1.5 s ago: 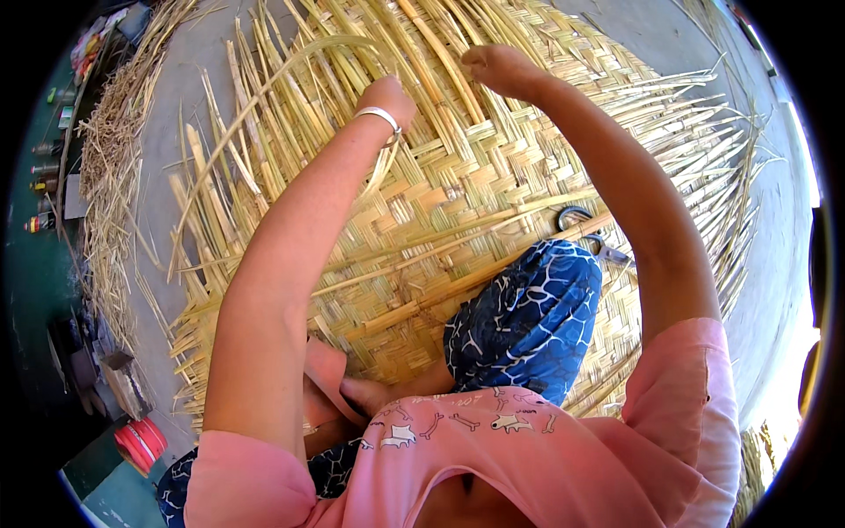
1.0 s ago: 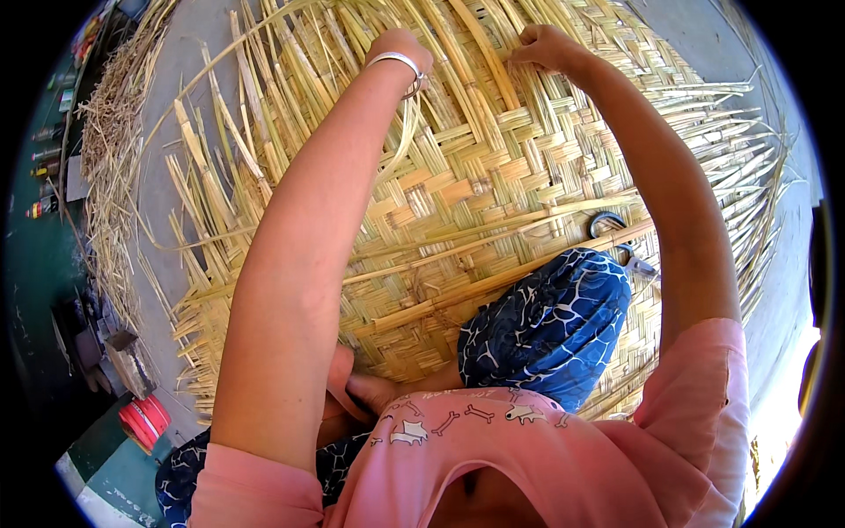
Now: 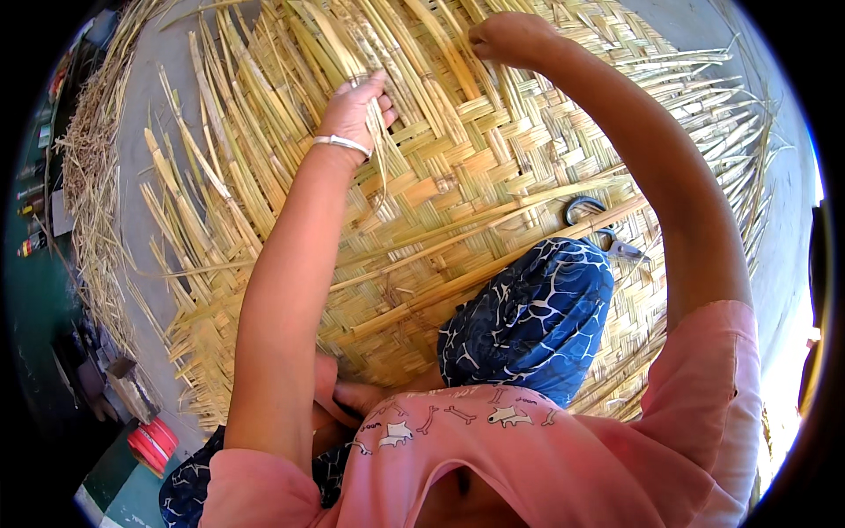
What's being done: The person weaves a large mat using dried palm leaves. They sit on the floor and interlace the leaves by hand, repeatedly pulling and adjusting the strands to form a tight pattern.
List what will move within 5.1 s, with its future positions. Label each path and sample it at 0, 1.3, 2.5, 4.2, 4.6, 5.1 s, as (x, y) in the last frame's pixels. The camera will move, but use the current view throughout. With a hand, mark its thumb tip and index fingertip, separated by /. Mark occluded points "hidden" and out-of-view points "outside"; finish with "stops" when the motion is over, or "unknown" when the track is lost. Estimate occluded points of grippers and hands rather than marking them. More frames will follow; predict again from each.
long pale palm leaf strip: (354, 59) (387, 49) (583, 48) (565, 59) (601, 48) (484, 19)
wide orange palm leaf strip: (446, 46) outside outside stops
narrow yellow palm leaf strip: (420, 73) outside (366, 10) (366, 10) hidden hidden
left hand: (381, 72)/(376, 77) (445, 66)/(453, 70) (364, 118)/(347, 120) (448, 133)/(442, 105) (518, 81)/(510, 61) (496, 59)/(483, 68)
right hand: (476, 45)/(481, 41) outside/(418, 3) (623, 41)/(616, 39) (525, 65)/(527, 68) (645, 24)/(634, 23) outside

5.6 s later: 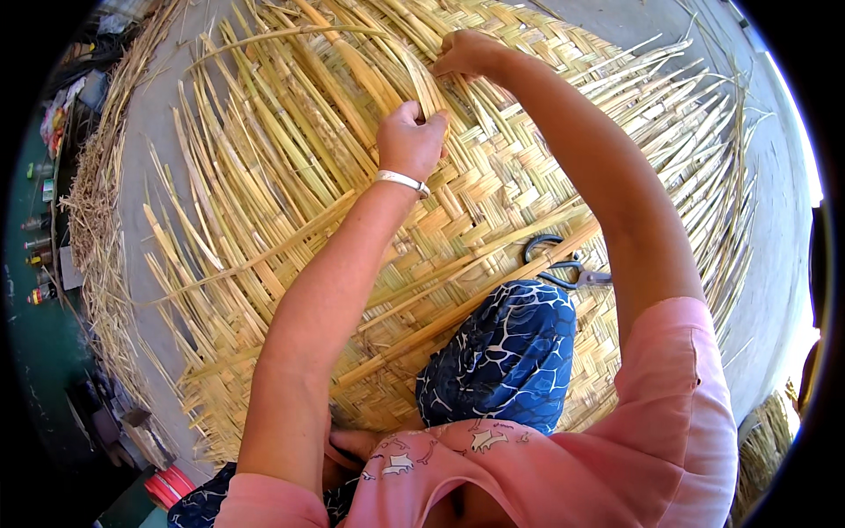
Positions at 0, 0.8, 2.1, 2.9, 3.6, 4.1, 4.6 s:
long pale palm leaf strip: (396, 46) (383, 60) (550, 52) (556, 80) (521, 54) (448, 46) (467, 35)
left hand: (446, 112)/(440, 120) (438, 111)/(434, 122) (443, 121)/(434, 99) (465, 159)/(451, 130) (504, 99)/(491, 100) (490, 87)/(485, 101) (489, 93)/(476, 78)
right hand: (430, 70)/(442, 68) (440, 69)/(442, 76) (576, 43)/(573, 28) (533, 83)/(531, 79) outside (472, 64)/(478, 63) (486, 34)/(476, 49)

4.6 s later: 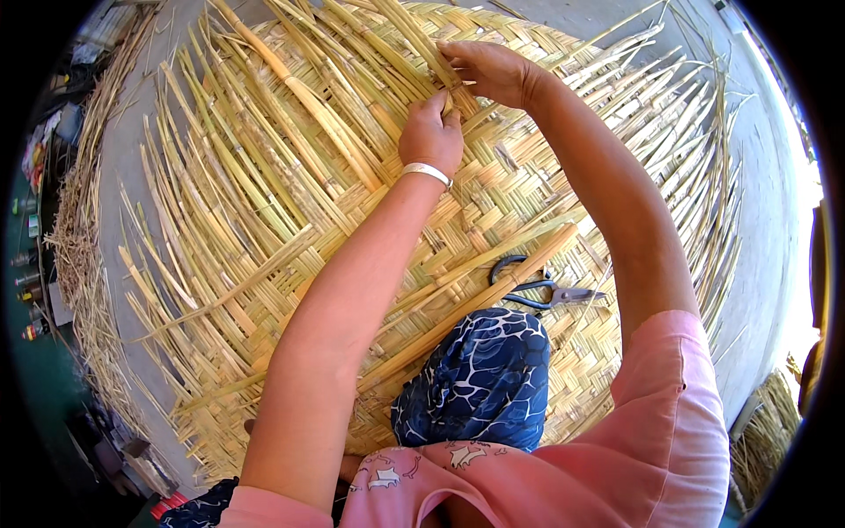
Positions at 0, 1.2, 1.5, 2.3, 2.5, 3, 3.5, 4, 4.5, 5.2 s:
long pale palm leaf strip: (422, 46) (535, 57) (565, 51) hidden hidden hidden hidden hidden hidden hidden
tapered yellow-green palm leaf strip: (231, 293) (231, 293) (231, 293) (206, 310) (193, 281) (243, 171) (234, 182) (223, 188) (235, 165) (210, 278)
left hand: (450, 107)/(436, 91) (471, 138)/(455, 119) (478, 150)/(471, 126) (205, 288)/(221, 280) (181, 248)/(189, 241) (229, 222)/(232, 219) (235, 200)/(229, 204) (254, 195)/(254, 199) (234, 204)/(247, 196) (192, 272)/(208, 267)
right hand: (441, 44)/(433, 60) (510, 71)/(512, 64) (508, 92)/(512, 85) (306, 236)/(291, 224) (307, 246)/(303, 234) (292, 222)/(296, 214) (291, 225)/(290, 203) (289, 232)/(287, 210) (293, 228)/(289, 213) (297, 228)/(281, 215)

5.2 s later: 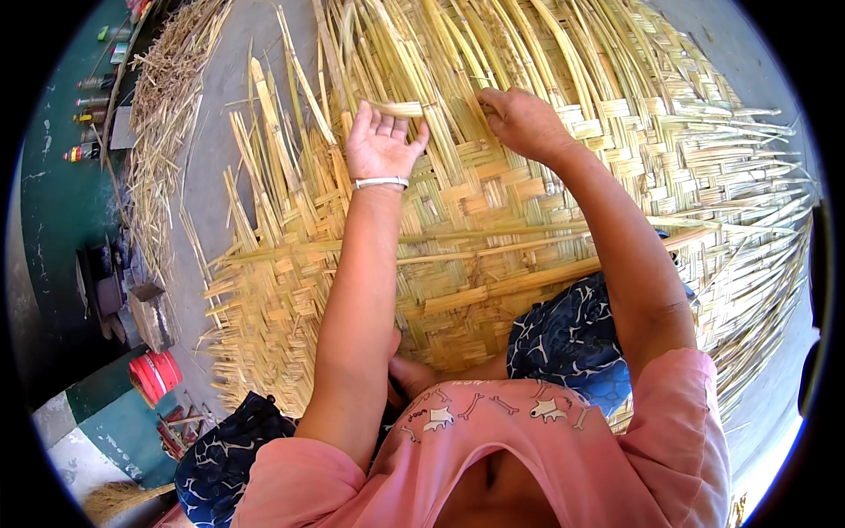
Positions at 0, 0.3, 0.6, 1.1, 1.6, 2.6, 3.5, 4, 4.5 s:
tapered yellow-green palm leaf strip: (396, 110) (387, 163) (290, 197) (283, 202) (426, 72) (422, 90) (323, 159) (309, 191) (216, 242)
left hand: (361, 101)/(377, 107) (358, 134)/(376, 148) (211, 198)/(227, 198) (189, 230)/(194, 227) (360, 136)/(347, 143) (377, 112)/(388, 111) (342, 155)/(338, 140) (289, 181)/(281, 165) (157, 239)/(161, 209)
right hand: (497, 113)/(482, 95) (492, 112)/(483, 95) (497, 116)/(489, 105) (421, 156)/(430, 145) (431, 119)/(440, 121) (428, 116)/(436, 121) (425, 137)/(418, 131) (447, 173)/(429, 155) (441, 170)/(425, 148)

